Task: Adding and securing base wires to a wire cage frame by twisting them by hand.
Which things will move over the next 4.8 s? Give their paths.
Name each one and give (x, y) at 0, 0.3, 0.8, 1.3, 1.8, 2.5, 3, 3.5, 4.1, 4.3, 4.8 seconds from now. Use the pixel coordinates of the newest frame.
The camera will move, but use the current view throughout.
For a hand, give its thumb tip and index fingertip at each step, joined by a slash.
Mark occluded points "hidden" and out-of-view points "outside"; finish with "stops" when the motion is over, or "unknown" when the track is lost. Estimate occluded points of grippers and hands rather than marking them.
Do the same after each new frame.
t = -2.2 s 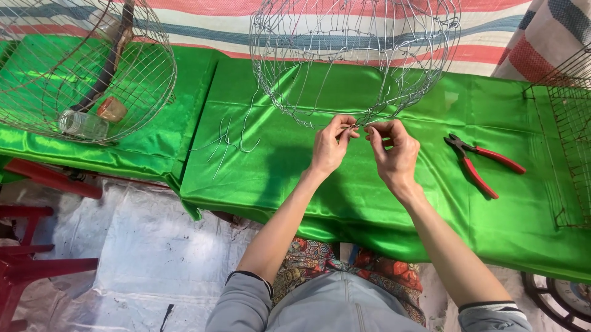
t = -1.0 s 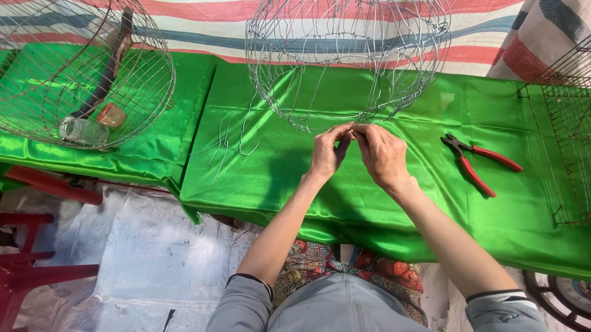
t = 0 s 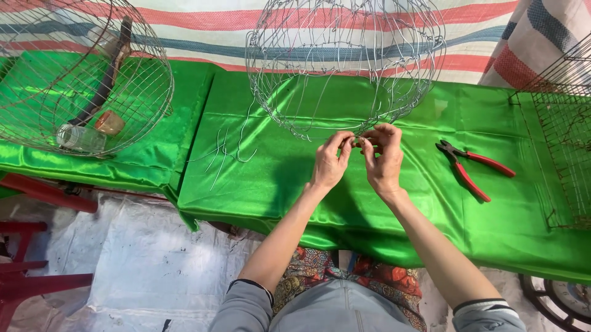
left hand: (349, 139)/(354, 135) (346, 141)/(350, 139) (344, 139)/(347, 134) (353, 135)/(350, 132) (349, 135)/(351, 132) (339, 127)/(343, 127) (337, 122)/(340, 124) (340, 123)/(342, 126) (342, 129)/(347, 126) (343, 136)/(343, 129) (343, 141)/(342, 132)
right hand: (364, 138)/(376, 127) (360, 142)/(368, 120) (357, 122)/(347, 115) (353, 118)/(344, 118) (355, 120)/(348, 123) (353, 120)/(346, 121) (352, 119)/(347, 120) (349, 119)/(344, 116) (350, 121)/(344, 117) (349, 121)/(342, 120) (349, 123)/(342, 122)

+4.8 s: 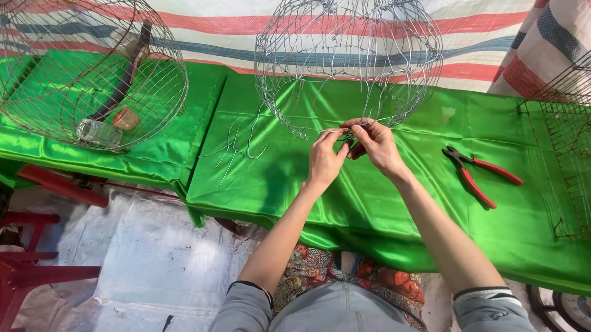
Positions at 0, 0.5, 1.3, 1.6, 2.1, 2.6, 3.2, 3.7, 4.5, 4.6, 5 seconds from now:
left hand: (347, 143)/(347, 135) (306, 155)/(308, 144) (306, 137)/(315, 130) (306, 142)/(316, 135) (306, 136)/(316, 130) (306, 122)/(315, 116) (303, 116)/(311, 110) (302, 113)/(310, 108) (302, 122)/(310, 118) (302, 122)/(309, 118) (321, 125)/(330, 115)
right hand: (354, 125)/(346, 124) (358, 125)/(351, 123) (380, 140)/(376, 133) (376, 133)/(369, 134) (381, 138)/(373, 121) (379, 121)/(367, 116) (375, 128)/(368, 117) (361, 129)/(357, 127) (366, 131)/(364, 129) stops

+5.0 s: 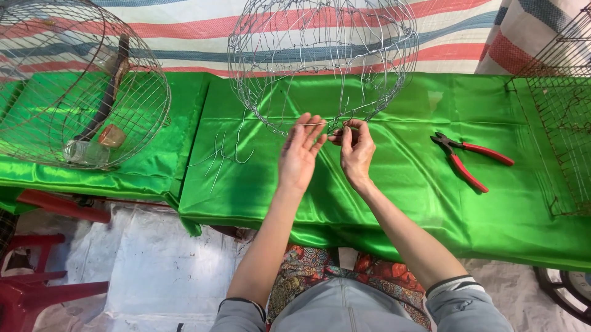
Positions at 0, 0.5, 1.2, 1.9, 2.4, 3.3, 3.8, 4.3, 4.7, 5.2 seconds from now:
left hand: (299, 127)/(308, 116) (301, 128)/(311, 123) (299, 124)/(310, 120) (299, 125)/(310, 121) (299, 125)/(309, 122) (297, 129)/(307, 125) (298, 134)/(308, 128) stops
right hand: (346, 127)/(344, 122) (347, 129)/(345, 124) (337, 134)/(344, 122) (342, 137)/(343, 132) (346, 146)/(348, 131) (344, 131)/(341, 120) (341, 133)/(337, 129) (384, 111)/(385, 105) (380, 112)/(377, 106) (366, 121)/(374, 105)

